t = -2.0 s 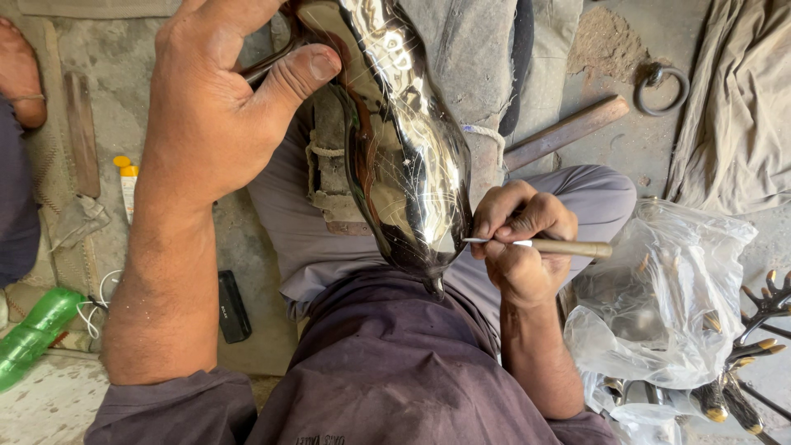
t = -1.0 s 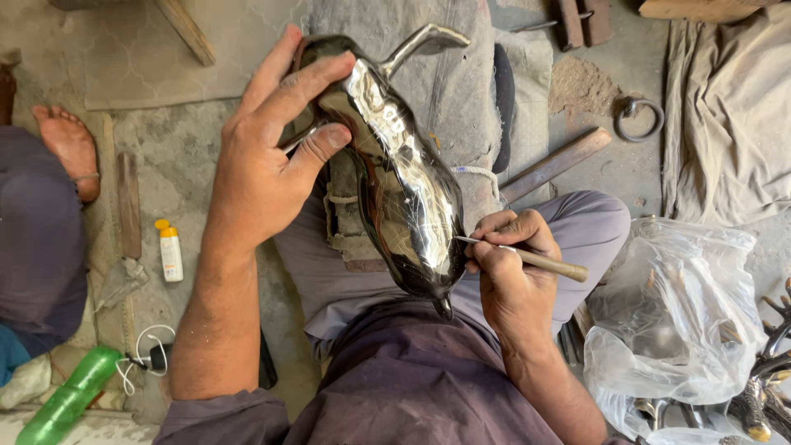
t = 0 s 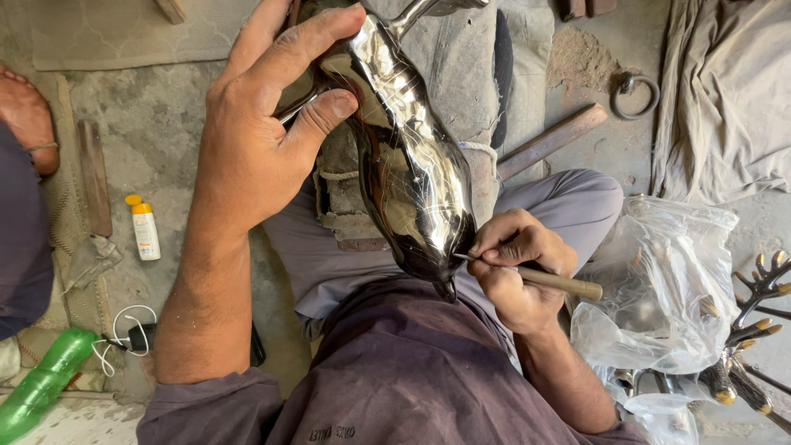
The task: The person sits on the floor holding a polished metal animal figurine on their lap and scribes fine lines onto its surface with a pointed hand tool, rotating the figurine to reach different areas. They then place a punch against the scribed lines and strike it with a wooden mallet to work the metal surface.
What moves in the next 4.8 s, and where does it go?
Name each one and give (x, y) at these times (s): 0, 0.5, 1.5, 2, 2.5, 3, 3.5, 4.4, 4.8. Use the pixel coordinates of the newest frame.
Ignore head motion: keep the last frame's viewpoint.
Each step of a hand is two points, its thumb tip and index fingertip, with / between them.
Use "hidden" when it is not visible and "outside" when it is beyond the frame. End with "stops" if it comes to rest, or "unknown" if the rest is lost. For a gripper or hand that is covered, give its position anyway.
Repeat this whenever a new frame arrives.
polished metal animal figurine: (405, 142) (406, 145) (383, 128) (386, 117) (389, 110) (386, 108) (382, 116) (386, 109) (383, 107)
pointed scribing tool: (534, 276) (536, 279) (577, 217) (528, 177) (532, 178) (528, 213) (533, 163) (536, 143) (546, 152)
left hand: (361, 104)/(349, 28) (364, 105)/(352, 30) (356, 97)/(352, 13) (352, 91)/(346, 10) (353, 88)/(344, 10) (354, 87)/(342, 16) (351, 88)/(341, 18) (364, 87)/(347, 12) (364, 88)/(346, 14)
right hand: (484, 256)/(499, 259) (477, 259)/(497, 265) (537, 208)/(543, 202) (477, 168)/(488, 162) (482, 168)/(488, 168) (472, 196)/(487, 200) (480, 178)/(487, 172) (479, 168)/(491, 167) (487, 173)/(505, 166)

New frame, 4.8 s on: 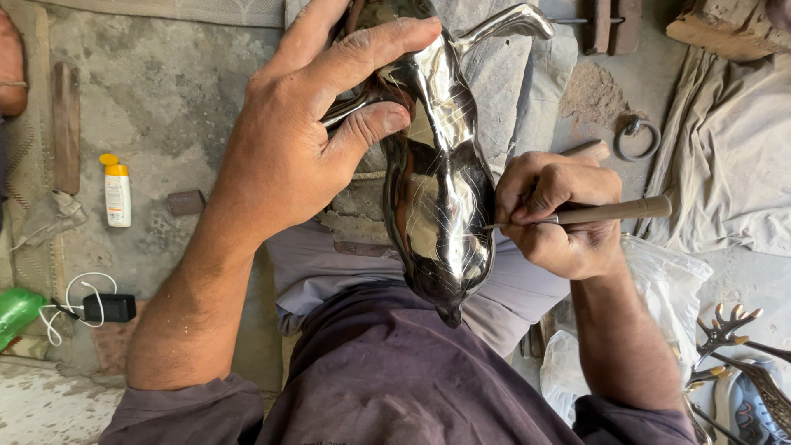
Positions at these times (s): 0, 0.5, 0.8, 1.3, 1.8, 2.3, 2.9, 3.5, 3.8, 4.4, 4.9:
polished metal animal figurine: (435, 148) (431, 151) (412, 145) (377, 118) (361, 110) (361, 108) (357, 109) (347, 119) (352, 121) (349, 123) (371, 126)
pointed scribing tool: (583, 215) (573, 228) (554, 312) (430, 323) (415, 317) (413, 313) (416, 311) (476, 223) (459, 221) (485, 220) (614, 230)
left hand: (416, 123)/(419, 47) (408, 121)/(417, 41) (393, 112)/(399, 39) (369, 104)/(371, 26) (357, 95)/(360, 34) (365, 100)/(362, 40) (356, 100)/(359, 36) (370, 98)/(362, 19) (371, 93)/(368, 29) (367, 96)/(361, 32) (377, 100)/(376, 37)
right hand: (517, 222)/(539, 221) (518, 231)/(538, 231) (504, 275)/(516, 289) (432, 258)/(444, 282) (417, 249)/(426, 276) (404, 247)/(413, 269) (388, 264)/(405, 271) (417, 210)/(442, 214) (401, 206)/(425, 204) (432, 220)/(451, 228) (575, 205)/(583, 211)

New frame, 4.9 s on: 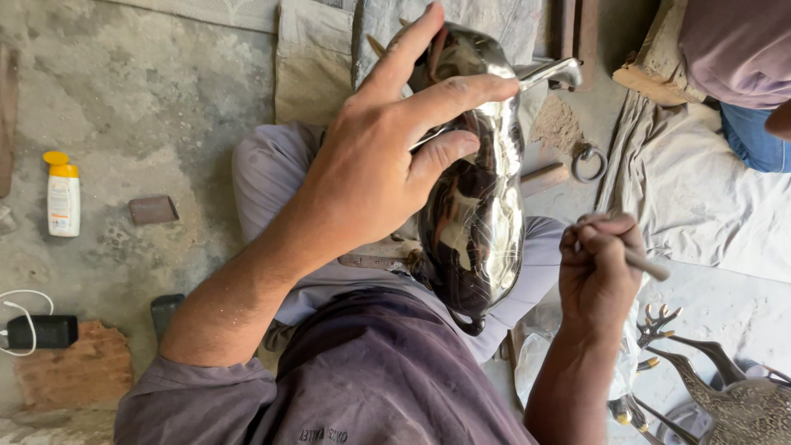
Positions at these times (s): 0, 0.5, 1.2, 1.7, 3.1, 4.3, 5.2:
polished metal animal figurine: (476, 167) (505, 183) (511, 187) (506, 182) (511, 168) (505, 159) (500, 159)
pointed scribing tool: (624, 253) (617, 295) (614, 291) (614, 282) (611, 191) (615, 195) (596, 218)
left hand: (478, 145)/(499, 96) (488, 150)/(510, 104) (492, 154)/(516, 99) (490, 151)/(512, 99) (500, 141)/(519, 98) (501, 136)/(528, 89) (490, 140)/(514, 92)
right hand: (590, 231)/(598, 237) (592, 273)/(602, 275) (589, 269)/(597, 269) (584, 260)/(592, 260) (552, 180)/(567, 182) (549, 198)/(573, 198) (544, 205)/(560, 210)

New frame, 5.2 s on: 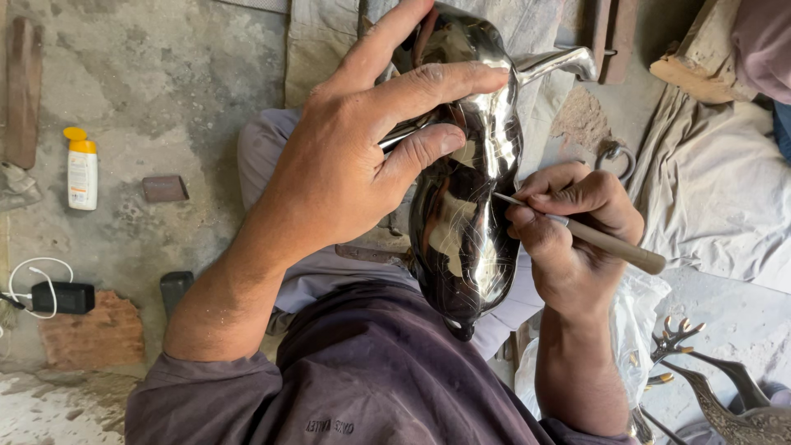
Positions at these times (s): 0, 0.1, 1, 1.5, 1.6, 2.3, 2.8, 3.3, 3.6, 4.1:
polished metal animal figurine: (470, 163) (470, 164) (462, 164) (459, 163) (457, 159) (457, 164) (465, 175) (469, 194) (470, 203) (467, 224)
pointed scribing tool: (583, 231) (583, 234) (570, 265) (563, 272) (570, 261) (566, 276) (581, 237) (609, 267) (560, 355) (471, 394)
left hand: (461, 141)/(485, 90) (463, 140)/(485, 90) (459, 141)/(476, 96) (456, 141)/(477, 81) (456, 139)/(483, 79) (455, 139)/(471, 91) (454, 144)/(471, 97) (452, 157)/(470, 111) (437, 125)/(465, 25) (507, 63)/(472, 92)
right hand: (528, 213)/(546, 220) (525, 212)/(543, 219) (510, 227)/(530, 242) (508, 235)/(523, 244) (517, 228)/(535, 236) (506, 245)/(525, 252) (516, 226)/(531, 230) (565, 251)/(575, 255) (558, 334)/(533, 296) (468, 348)/(471, 334)

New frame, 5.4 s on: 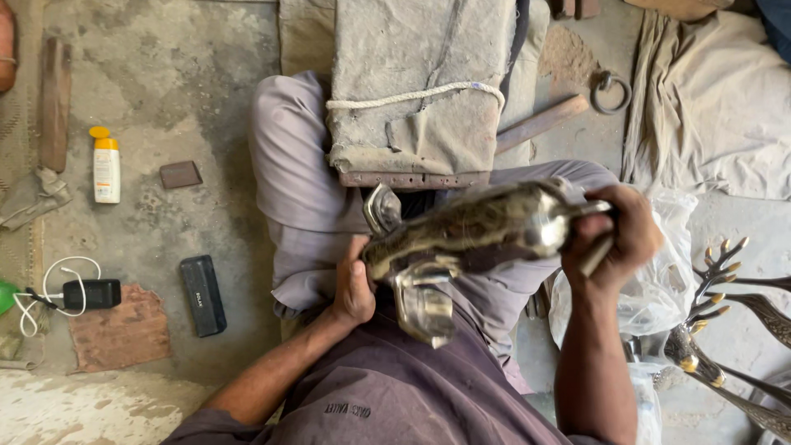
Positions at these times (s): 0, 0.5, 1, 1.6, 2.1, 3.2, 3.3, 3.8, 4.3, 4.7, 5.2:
polished metal animal figurine: (463, 231) (441, 211) (441, 212) (457, 214) stops
pointed scribing tool: (598, 247) (543, 168) (530, 172) (571, 206) (458, 194) (375, 133) (367, 135) (339, 157) (357, 150) (493, 120) (512, 139)
flat wooden mallet stick: (539, 124) (539, 124) (539, 124) (539, 124) (539, 124) (539, 124) (539, 124) (547, 122) (600, 106) (695, 219) (694, 204)
left hand: (361, 257)/(384, 240) (353, 227)/(370, 215) (379, 214)/(356, 172) (447, 161)/(451, 149) (469, 199)/(473, 200) (391, 147)/(384, 129) (384, 148)/(376, 130) (355, 164)/(345, 147) (377, 166)/(369, 145) (506, 146)/(500, 115) (523, 166)/(514, 126)
right hand: (593, 205)/(593, 195) (524, 136)/(527, 132) (509, 149)/(518, 144) (584, 157)/(609, 155) (584, 227)/(582, 217) (635, 109)/(635, 94) (576, 57)/(576, 47) (530, 104)/(538, 90) (583, 83)/(595, 63) (658, 220)/(696, 212) (668, 236)/(736, 195)

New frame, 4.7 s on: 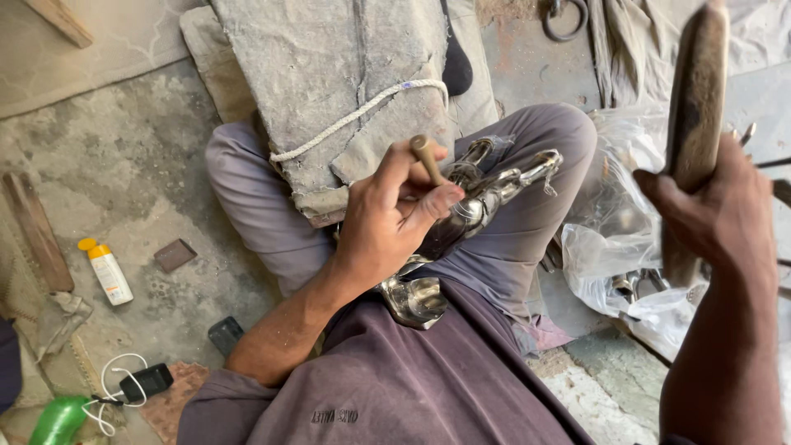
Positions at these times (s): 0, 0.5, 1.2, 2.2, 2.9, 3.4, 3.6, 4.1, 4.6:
pointed scribing tool: (433, 167) (459, 176) (477, 181) (492, 198) (516, 208) (518, 222) (517, 224) (520, 235) (517, 239)
flat wooden mallet stick: (692, 142) (690, 142) (615, 134) (624, 185) (661, 180) (618, 227) (619, 228) (640, 232) (627, 250)
left hand: (454, 192)/(439, 156) (479, 202)/(457, 161) (489, 213)/(474, 173) (502, 227)/(498, 182) (502, 240)/(522, 194) (501, 247)/(537, 201) (497, 250)/(531, 206) (495, 251)/(523, 220) (488, 252)/(519, 225)
right hand: (645, 181)/(685, 158) (653, 220)/(714, 162) (674, 174)/(680, 114) (679, 221)/(691, 173) (663, 251)/(691, 198) (652, 256)/(676, 226) (645, 260)/(671, 232) (641, 266)/(663, 238) (630, 263)/(658, 244)

